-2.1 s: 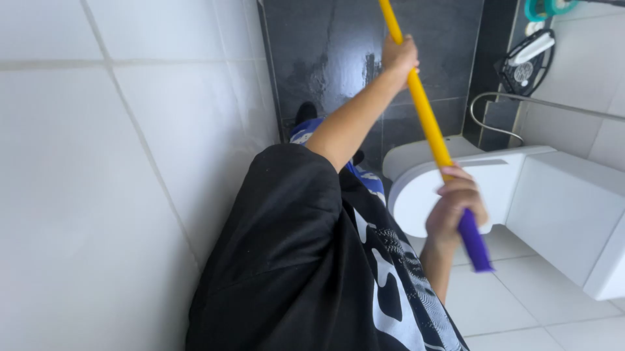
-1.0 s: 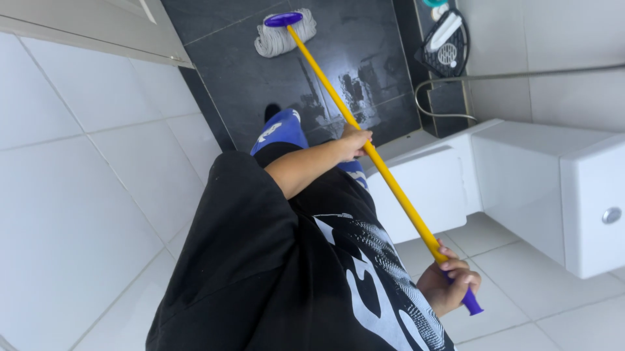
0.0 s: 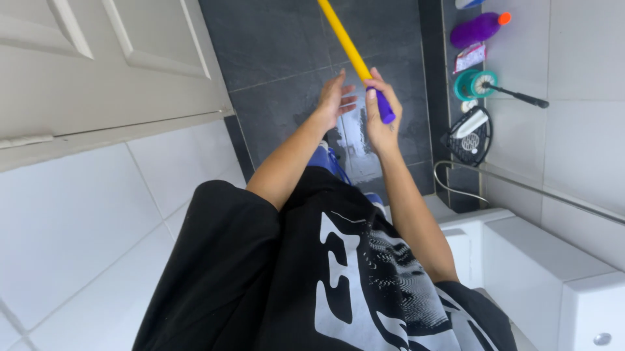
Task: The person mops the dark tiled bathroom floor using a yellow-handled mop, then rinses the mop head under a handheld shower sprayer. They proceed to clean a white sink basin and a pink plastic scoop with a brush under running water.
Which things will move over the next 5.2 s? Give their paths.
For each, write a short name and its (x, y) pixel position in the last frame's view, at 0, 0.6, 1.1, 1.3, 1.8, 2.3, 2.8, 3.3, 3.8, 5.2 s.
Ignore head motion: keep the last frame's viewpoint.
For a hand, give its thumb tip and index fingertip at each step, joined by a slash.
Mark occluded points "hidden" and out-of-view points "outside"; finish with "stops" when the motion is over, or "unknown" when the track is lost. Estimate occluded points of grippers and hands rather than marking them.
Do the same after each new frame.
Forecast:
yellow-handled string mop: (340, 34) (414, 136) (469, 193) (465, 177) (420, 78) (453, 74) (505, 230) (495, 219) (459, 113) (414, 279)
left hand: (343, 71)/(343, 76) (401, 109)/(407, 119) (475, 197)/(474, 200) (450, 162)/(448, 163) (431, 99)/(427, 101) (419, 48)/(419, 55) (502, 225)/(491, 230) (475, 213)/(465, 215) (433, 109)/(424, 111) (410, 327)/(394, 301)
right hand: (370, 92)/(366, 85) outside/(548, 326) outside outside/(587, 347) (484, 168)/(473, 173) (562, 184)/(538, 185) outside outside (477, 182)/(468, 181) unknown

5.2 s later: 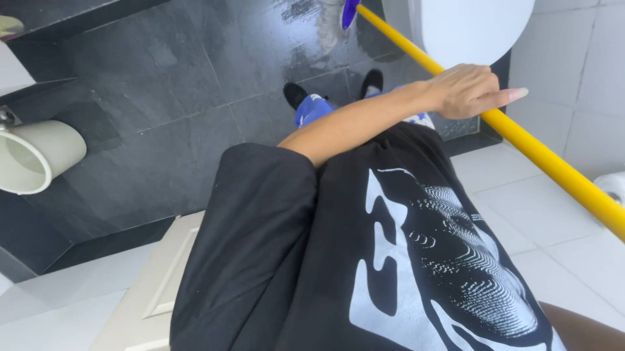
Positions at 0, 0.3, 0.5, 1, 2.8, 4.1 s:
yellow-handled string mop: (444, 76) (466, 71) (427, 76) (357, 85) (118, 62) (145, 21)
left hand: (511, 101)/(471, 108) (488, 54)/(454, 70) (436, 53)/(410, 69) (348, 61)/(339, 79) (75, 78)/(130, 64) (102, 14)/(158, 25)

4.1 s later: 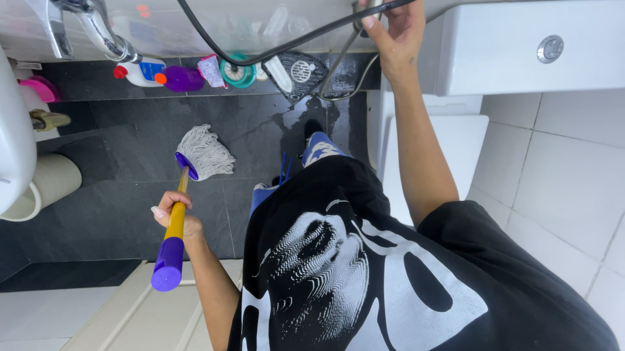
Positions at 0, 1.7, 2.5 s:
yellow-handled string mop: (179, 207) (189, 205) (191, 207)
left hand: (151, 211)/(187, 202) (164, 207)/(196, 200) (168, 210)/(199, 203)
right hand: (365, 18)/outside (359, 35)/(376, 27) (358, 36)/(358, 40)

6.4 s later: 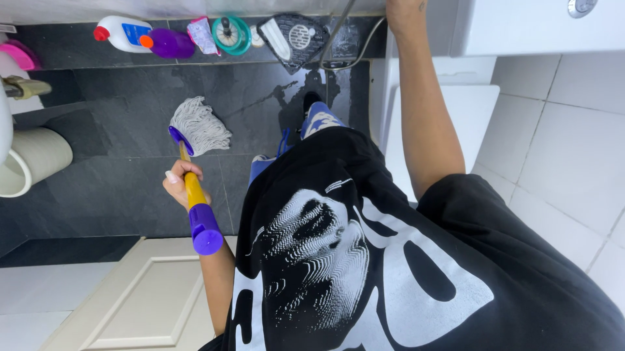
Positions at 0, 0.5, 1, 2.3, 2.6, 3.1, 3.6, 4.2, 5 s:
yellow-handled string mop: (191, 178) (198, 173) (225, 172) (392, 235) (375, 232) (201, 237) (343, 263) (334, 284) (182, 319)
left hand: (164, 174)/(199, 173) (174, 168)/(205, 169) (217, 162)/(232, 169) (436, 281)/(438, 275) (403, 255)/(404, 248) (245, 215)/(237, 216) (394, 286)/(381, 280) (366, 293)/(366, 285) (232, 273)/(226, 278)

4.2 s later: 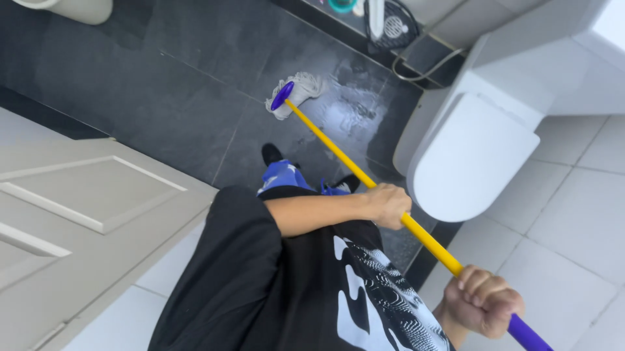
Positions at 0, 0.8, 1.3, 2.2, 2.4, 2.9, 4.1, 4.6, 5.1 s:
yellow-handled string mop: (376, 189) (223, 103) (425, 220) (301, 120) (234, 111) (343, 156) (209, 127) (302, 154) (336, 180)
left hand: (398, 221)/(398, 216) (281, 116)/(269, 121) (467, 286)/(448, 277) (324, 142)/(327, 139) (264, 120)/(264, 117) (395, 196)/(389, 192) (249, 134)/(245, 136) (342, 172)/(342, 168) (367, 198)/(370, 193)
right hand: (517, 304)/(490, 306) (323, 199)/(315, 197) unknown

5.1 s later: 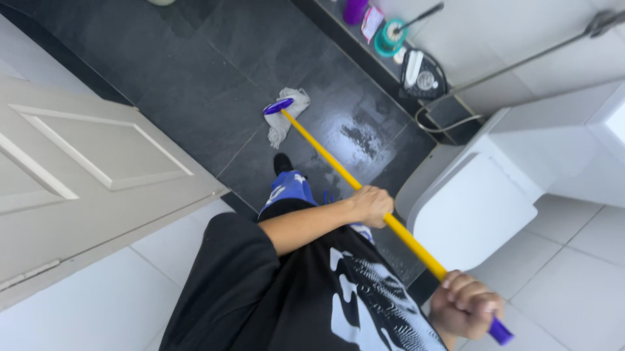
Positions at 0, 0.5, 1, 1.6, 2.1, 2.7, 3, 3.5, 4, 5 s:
yellow-handled string mop: (361, 190) (273, 100) outside outside outside outside outside outside outside outside
left hand: (382, 216)/(386, 212) (314, 137)/(311, 127) outside outside outside outside outside outside outside unknown
right hand: (493, 301)/(472, 306) (325, 144)/(326, 157) (218, 7)/outside outside outside outside outside outside outside outside

